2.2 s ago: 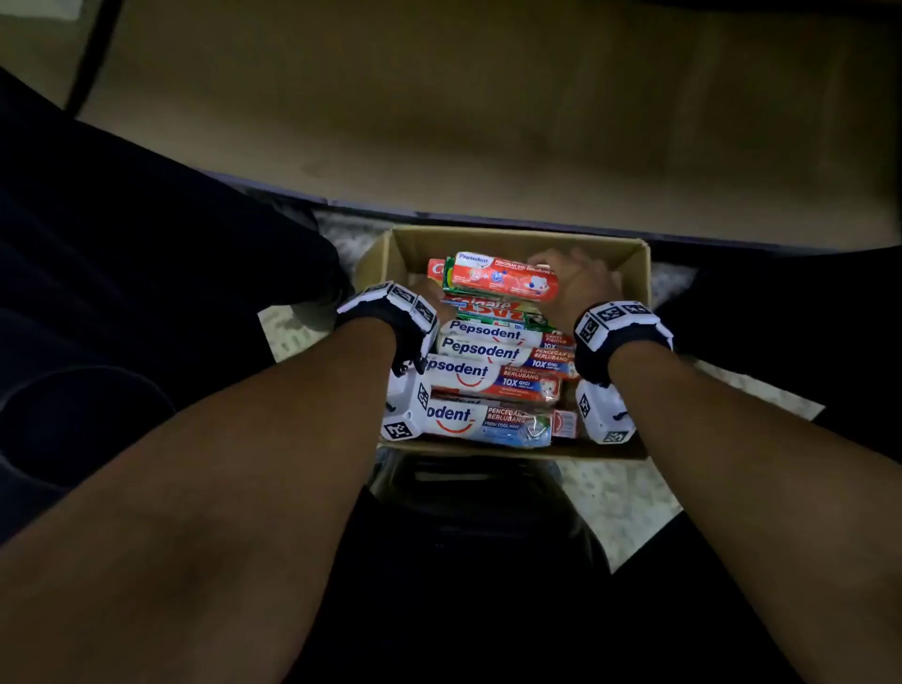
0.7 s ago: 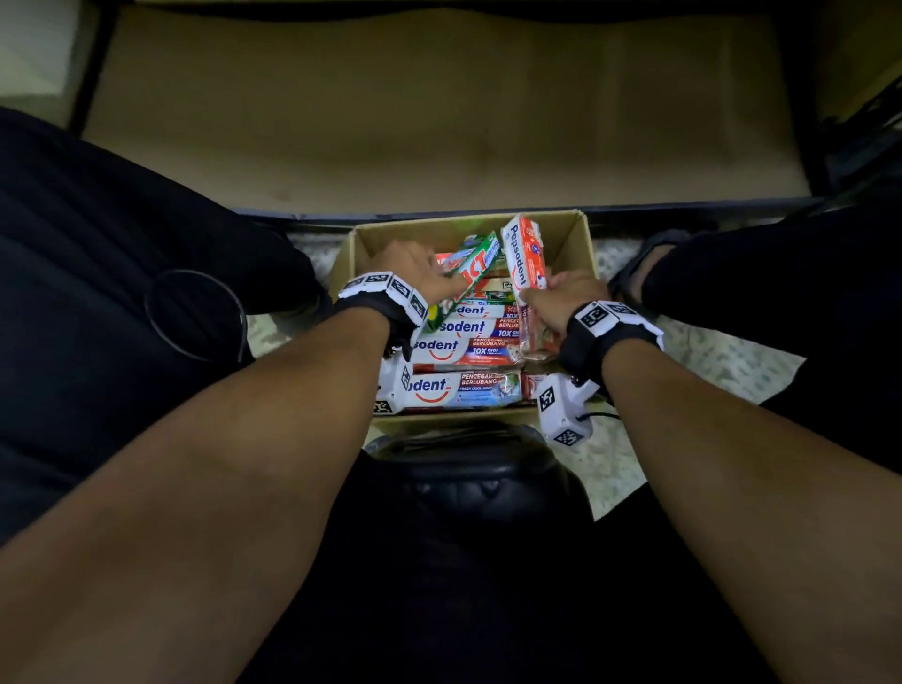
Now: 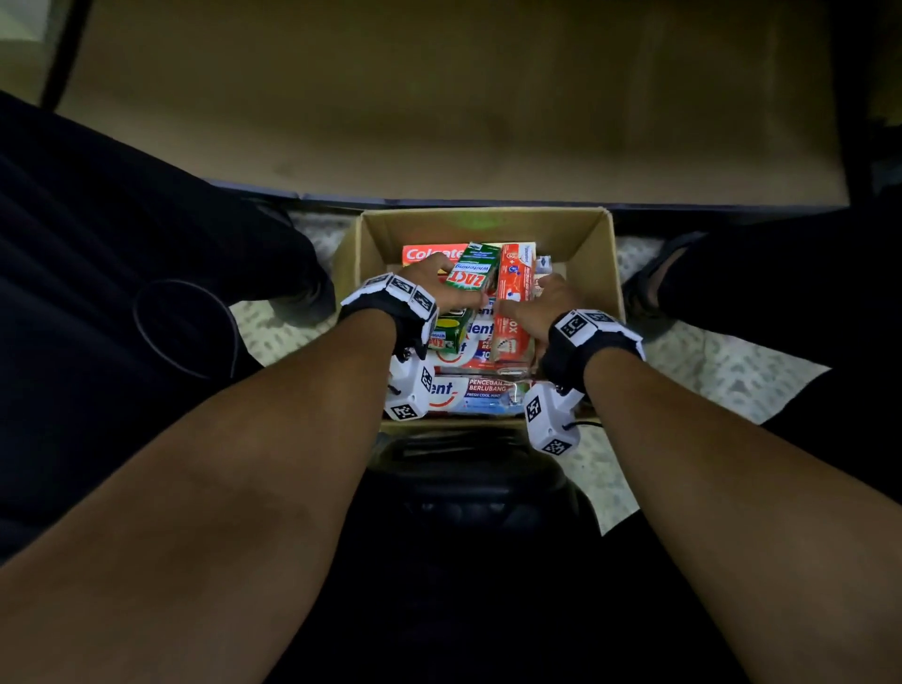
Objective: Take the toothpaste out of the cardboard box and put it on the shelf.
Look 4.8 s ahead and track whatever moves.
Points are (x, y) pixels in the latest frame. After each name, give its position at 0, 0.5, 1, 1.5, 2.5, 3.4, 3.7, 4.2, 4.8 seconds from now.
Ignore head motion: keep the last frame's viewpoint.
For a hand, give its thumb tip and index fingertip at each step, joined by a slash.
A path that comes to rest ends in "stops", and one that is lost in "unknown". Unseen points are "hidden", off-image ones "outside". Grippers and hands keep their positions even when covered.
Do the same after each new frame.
red Pepsodent toothpaste box: (514, 299) (513, 300) (559, 212) outside outside outside outside outside hidden
green Zact toothpaste box: (464, 293) (463, 289) (491, 185) outside outside outside outside outside hidden
left hand: (485, 300)/(456, 275) (484, 278)/(464, 273) (521, 189)/(485, 169) outside unknown
right hand: (484, 302)/(521, 292) (499, 312)/(506, 289) (543, 229)/(566, 180) unknown

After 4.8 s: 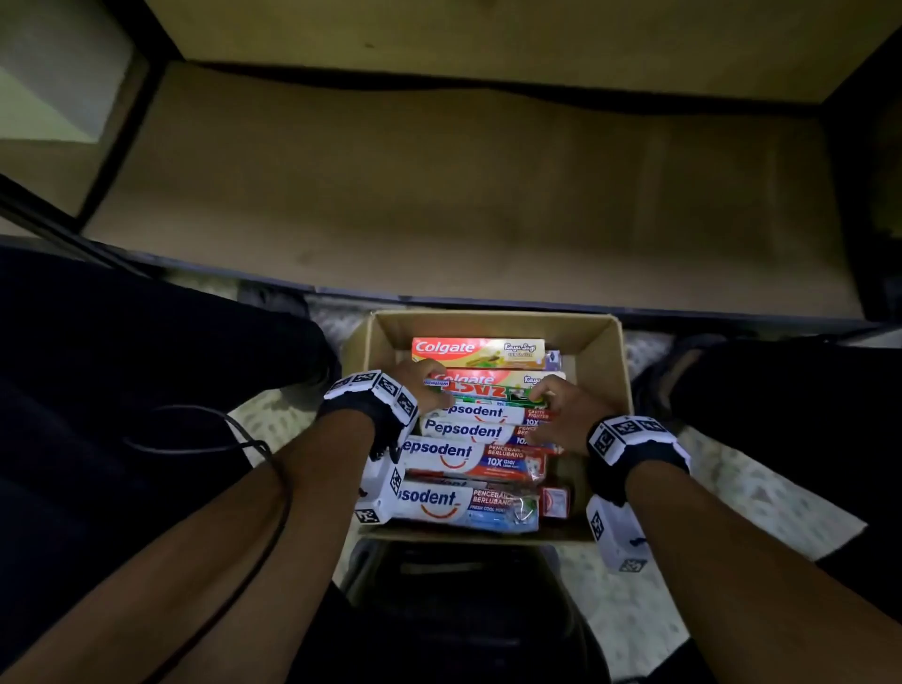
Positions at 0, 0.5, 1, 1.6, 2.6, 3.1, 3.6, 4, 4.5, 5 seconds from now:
green Zact toothpaste box: (479, 389) (484, 391) (468, 384) (439, 386) (462, 392) (466, 398) (474, 396) (517, 309) hidden hidden
white and red Pepsodent toothpaste box: (486, 413) (493, 418) (504, 424) (537, 412) (513, 389) (521, 394) (545, 392) (618, 316) hidden hidden
left hand: (453, 398)/(443, 371) (447, 401)/(441, 385) (425, 390)/(416, 372) (418, 396)/(400, 390) (484, 396)/(463, 394) (492, 403)/(466, 405) (497, 406)/(470, 396) (576, 337)/(496, 274) unknown
right hand: (524, 446)/(528, 406) (546, 447)/(538, 403) (563, 458)/(562, 431) (551, 441)/(567, 455) (493, 403)/(520, 392) (505, 398)/(519, 395) (534, 389)/(540, 388) (595, 310)/(607, 302) unknown

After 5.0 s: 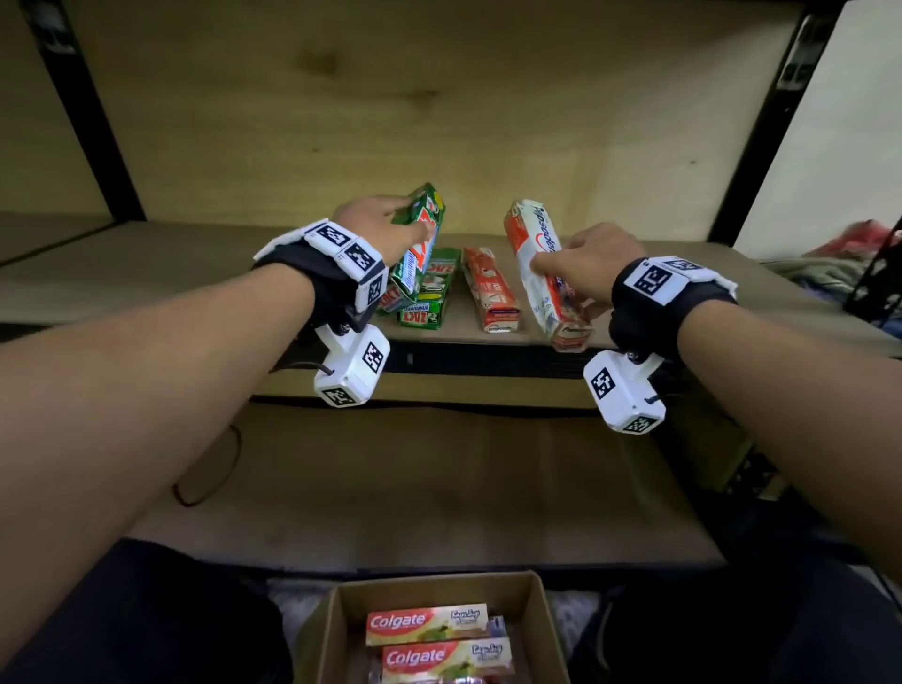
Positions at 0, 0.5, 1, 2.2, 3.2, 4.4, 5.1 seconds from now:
green Zact toothpaste box: (411, 248) (398, 278) (387, 288) stops
white and red Pepsodent toothpaste box: (545, 274) (538, 293) stops
white and red Pepsodent toothpaste box: outside outside outside outside outside outside (384, 677)
red and yellow Colgate toothpaste box: (447, 657) (447, 657) (447, 657) (447, 657) (443, 667) (463, 672) (460, 674)
left hand: (431, 217)/(415, 198) (423, 252)/(411, 234) (411, 253)/(394, 260) (407, 588)/(401, 592) outside outside outside
right hand: (527, 261)/(545, 274) (519, 269)/(540, 255) (543, 277)/(540, 289) (483, 576)/(478, 594) outside/(484, 648) outside/(487, 669) outside

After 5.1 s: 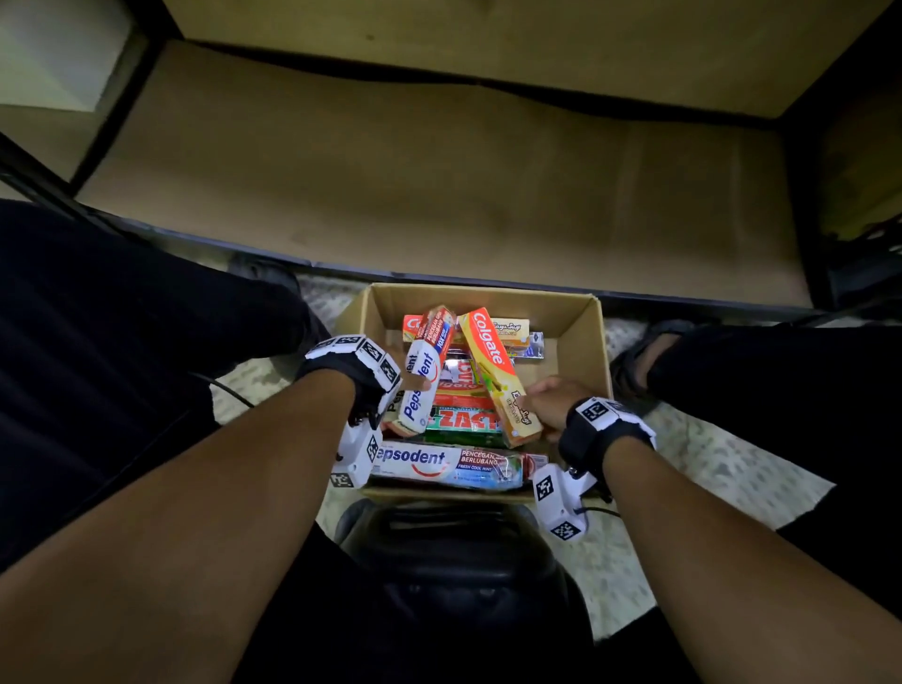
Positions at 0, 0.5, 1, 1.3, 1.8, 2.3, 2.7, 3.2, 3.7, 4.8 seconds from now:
white and red Pepsodent toothpaste box: (423, 369) (439, 369) (441, 368) (438, 367) (464, 331) (559, 131) hidden outside outside outside
red and yellow Colgate toothpaste box: (499, 375) (494, 365) (493, 362) (496, 369) (529, 331) (683, 151) hidden hidden outside hidden
left hand: (425, 382)/(404, 377) (446, 358)/(426, 365) (453, 374)/(439, 372) (457, 374)/(440, 366) (478, 324)/(455, 314) (583, 125)/(509, 85) outside outside outside outside
right hand: (514, 399)/(523, 402) (475, 384)/(499, 352) (477, 379)/(500, 350) (482, 385)/(495, 358) (510, 330)/(530, 314) (631, 144)/(677, 114) unknown

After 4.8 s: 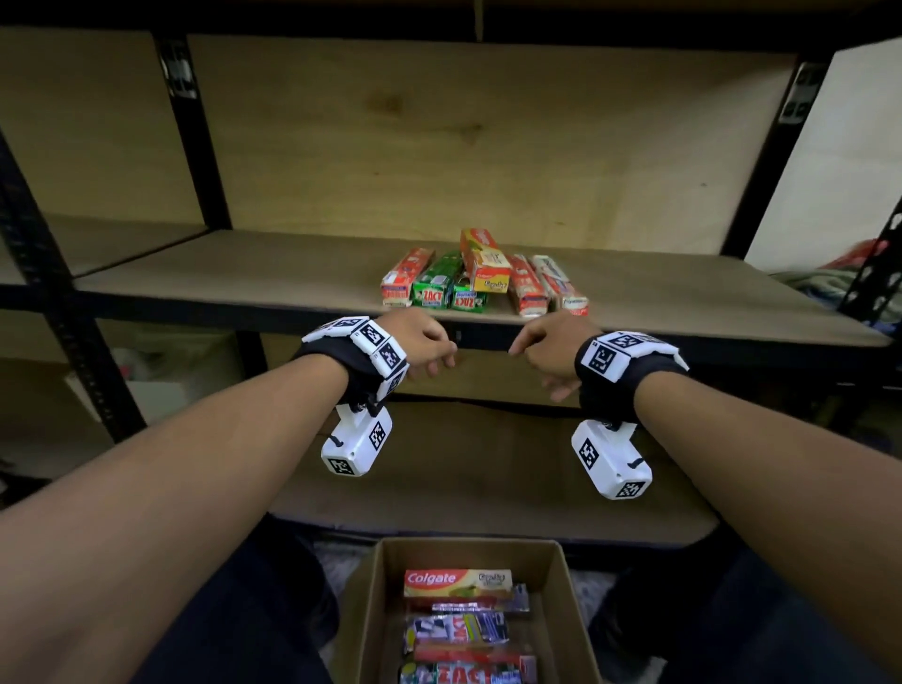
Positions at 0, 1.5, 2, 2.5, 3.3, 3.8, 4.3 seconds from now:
red and yellow Colgate toothpaste box: (458, 581) (458, 581) (449, 585) (449, 597) (477, 607) (502, 610) (498, 628)
green Zact toothpaste box: (459, 674) (459, 674) outside outside (459, 659) (437, 626) (438, 631)
left hand: (455, 341)/(452, 363) (449, 642)/(427, 623) unknown
right hand: (533, 349)/(509, 359) (496, 600)/(492, 569) (498, 621)/(489, 574) (505, 630)/(484, 590) (512, 632)/(514, 601) (513, 638)/(529, 636) (497, 662)/(516, 676)

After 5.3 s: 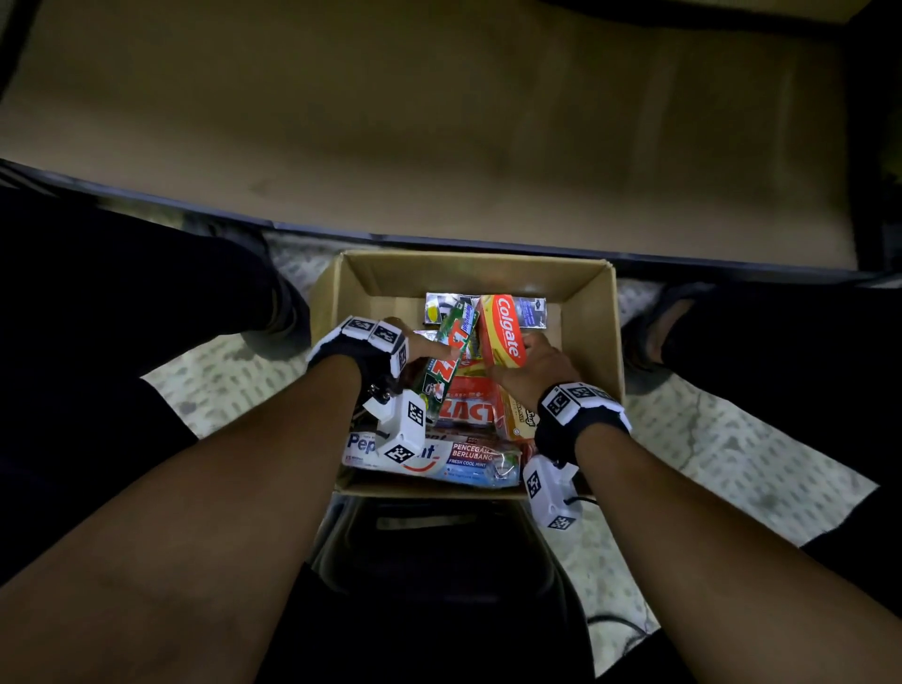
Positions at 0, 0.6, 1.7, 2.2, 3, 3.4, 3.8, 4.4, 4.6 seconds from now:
red and yellow Colgate toothpaste box: (507, 360) (523, 344) hidden hidden hidden hidden hidden hidden hidden
green Zact toothpaste box: (445, 357) (456, 331) hidden hidden outside outside outside outside hidden
left hand: (455, 354)/(419, 353) (484, 323)/(439, 334) unknown
right hand: (480, 365)/(513, 340) (498, 347)/(525, 331) unknown

